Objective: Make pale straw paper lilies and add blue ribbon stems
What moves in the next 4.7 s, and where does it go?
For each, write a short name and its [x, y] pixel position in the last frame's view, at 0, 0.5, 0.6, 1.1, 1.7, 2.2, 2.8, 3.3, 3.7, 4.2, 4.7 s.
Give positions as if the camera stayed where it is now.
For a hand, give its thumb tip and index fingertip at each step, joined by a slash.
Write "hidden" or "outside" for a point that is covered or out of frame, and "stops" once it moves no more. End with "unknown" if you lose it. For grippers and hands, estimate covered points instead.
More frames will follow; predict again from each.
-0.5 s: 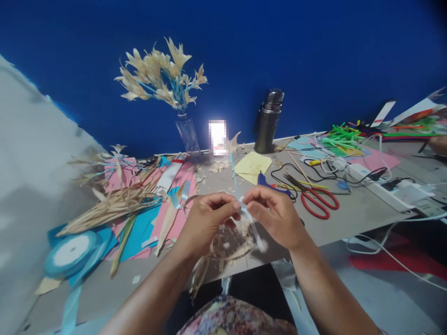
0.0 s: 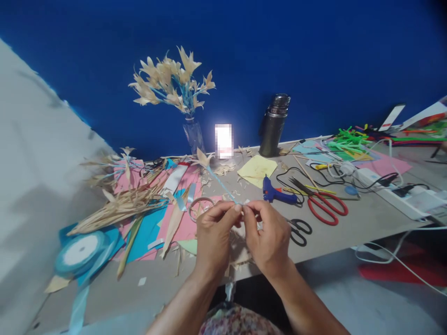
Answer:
straw lily with blue ribbon stem: [219, 181] [213, 195] [211, 196] [211, 193] [240, 163] [242, 159] [245, 154] [247, 154] [248, 155] [245, 155] [247, 146]
blue hot glue gun: [277, 194] [277, 194] [277, 194] [277, 194] [271, 189] [316, 170] [294, 193] [299, 195] [296, 193] [293, 191] [272, 181]
left hand: [241, 208]/[240, 216] [232, 206]/[231, 211] [231, 206]/[229, 214] [228, 203]/[225, 214] [252, 162]/[244, 164] [251, 157]/[243, 162] [259, 164]/[251, 171] [259, 165]/[249, 170] [259, 166]/[247, 172] [254, 159]/[246, 164] [261, 159]/[250, 167]
right hand: [248, 209]/[243, 214] [246, 215]/[244, 222] [248, 215]/[245, 224] [259, 206]/[256, 207] [276, 198]/[275, 193] [315, 181]/[301, 178] [294, 210]/[285, 210] [295, 210]/[291, 210] unknown

